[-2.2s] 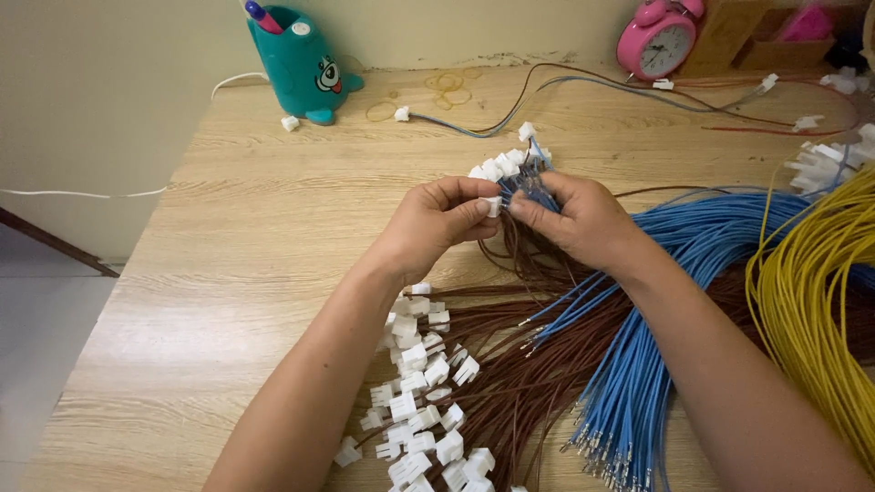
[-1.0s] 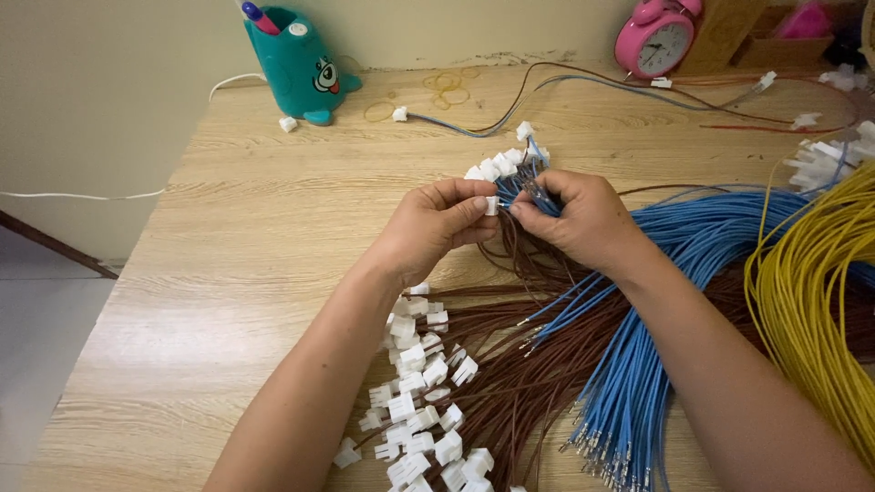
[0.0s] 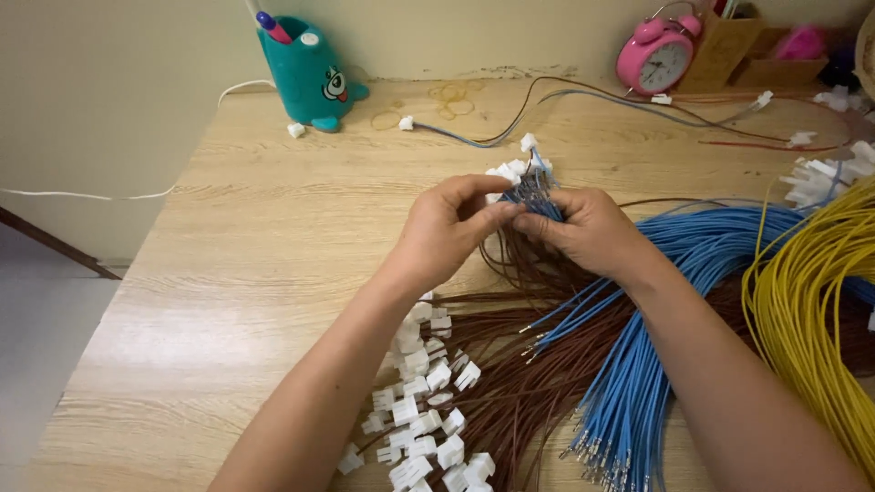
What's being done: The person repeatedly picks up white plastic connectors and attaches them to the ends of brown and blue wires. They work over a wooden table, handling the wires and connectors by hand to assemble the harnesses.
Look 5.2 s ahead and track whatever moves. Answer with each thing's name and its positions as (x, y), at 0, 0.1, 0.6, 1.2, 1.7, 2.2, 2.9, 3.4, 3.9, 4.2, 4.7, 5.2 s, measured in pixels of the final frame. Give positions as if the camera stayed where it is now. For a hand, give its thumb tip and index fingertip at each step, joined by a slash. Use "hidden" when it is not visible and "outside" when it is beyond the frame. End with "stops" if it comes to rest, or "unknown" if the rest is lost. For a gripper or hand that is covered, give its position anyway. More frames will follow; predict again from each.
white connector on brown wire: hidden hidden hidden hidden hidden (417, 227) (482, 207) (485, 211) (485, 210) (486, 205) (491, 208) (494, 214)
left hand: (509, 210)/(508, 188) (516, 206)/(516, 194) (469, 260)/(470, 227) (426, 309)/(432, 297) (445, 292)/(444, 283) (428, 237)/(435, 224) (475, 186)/(484, 196) (477, 186)/(490, 202) (474, 188)/(487, 194) (478, 202)/(489, 193) (483, 206)/(491, 194) (488, 211)/(493, 198)
right hand: (518, 217)/(520, 217) (516, 226)/(517, 225) (512, 222)/(518, 221) (504, 221)/(520, 232) (507, 220)/(519, 230) (520, 210)/(521, 216) (527, 196)/(534, 197) (518, 211)/(524, 215) (519, 212)/(522, 222) (526, 206)/(530, 218) (520, 212)/(525, 221) (523, 216)/(528, 220)

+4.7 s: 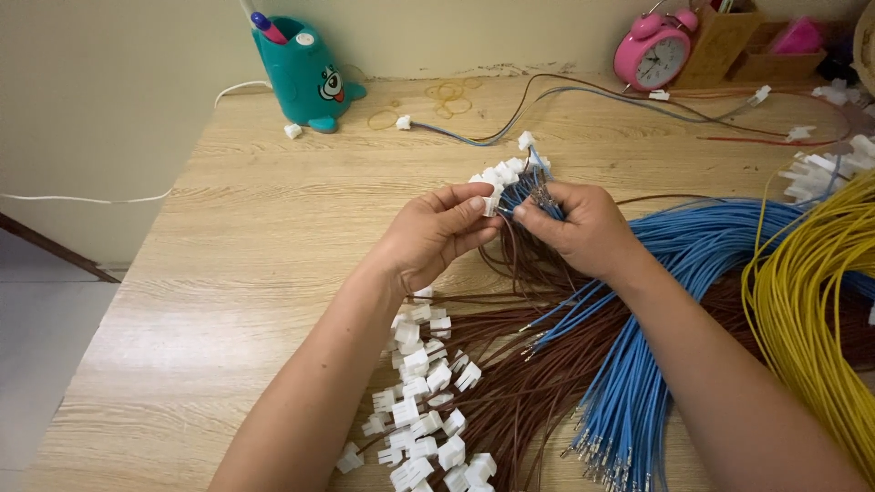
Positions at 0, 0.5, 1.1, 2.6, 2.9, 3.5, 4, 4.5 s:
bunch of blue wires with white connectors: (529, 193) (529, 193) (529, 194) (543, 200) (531, 202) (527, 218) (534, 207) (528, 205)
left hand: (481, 203)/(490, 191) (487, 207)/(491, 194) (495, 212)/(496, 201) (499, 209)/(505, 194) (504, 226)/(499, 200) (440, 294)/(435, 277) (465, 229)/(472, 217) (475, 225)/(474, 213)
right hand: (519, 208)/(524, 218) (522, 213)/(527, 216) (513, 210)/(517, 216) (522, 217)/(530, 195) (515, 227)/(522, 215) (516, 241)/(524, 234) (526, 229)/(526, 225) (524, 228)/(518, 227)

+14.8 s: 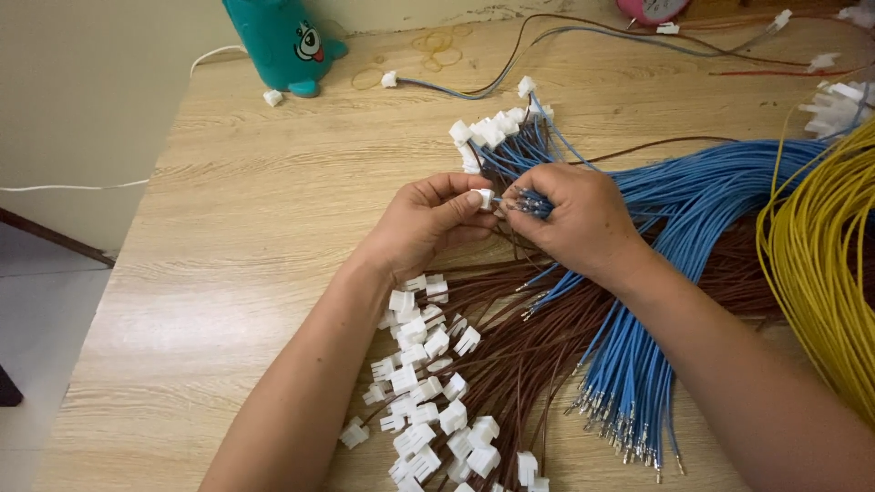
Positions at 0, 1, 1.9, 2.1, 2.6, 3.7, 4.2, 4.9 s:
white connector on brown wire: (484, 198) (475, 193) (485, 200) (469, 186) (458, 172) (459, 170) hidden hidden
white connector on brown wire: hidden hidden hidden hidden hidden hidden (459, 205) (464, 187)
left hand: (479, 197)/(486, 187) (469, 196)/(476, 180) (484, 201)/(489, 186) (467, 188)/(471, 169) (445, 205)/(453, 184) (439, 214)/(444, 215) (461, 172)/(477, 184) (450, 161)/(466, 172)
right hand: (503, 206)/(509, 197) (514, 182)/(521, 192) (500, 197)/(516, 199) (509, 190)/(512, 182) (503, 197)/(502, 188) (504, 192)/(504, 188) (500, 205)/(504, 202) (505, 187)/(510, 187)

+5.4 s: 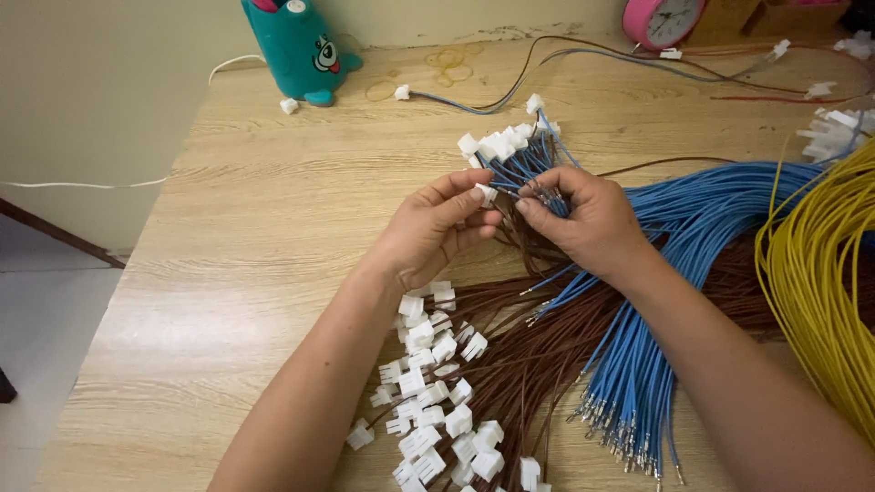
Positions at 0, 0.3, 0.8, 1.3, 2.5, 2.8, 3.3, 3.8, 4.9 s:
white connector on brown wire: (485, 195) (485, 194) (488, 194) (489, 195) (487, 204) (482, 166) stops
white connector on brown wire: hidden hidden hidden hidden hidden hidden (508, 222) (454, 196) (481, 192)
left hand: (481, 194)/(490, 179) (479, 191)/(486, 178) (478, 192)/(487, 180) (479, 193)/(487, 181) (487, 207)/(484, 191) (493, 196)/(494, 174) (510, 199)/(511, 189) (460, 203)/(465, 164) (477, 193)/(477, 164)

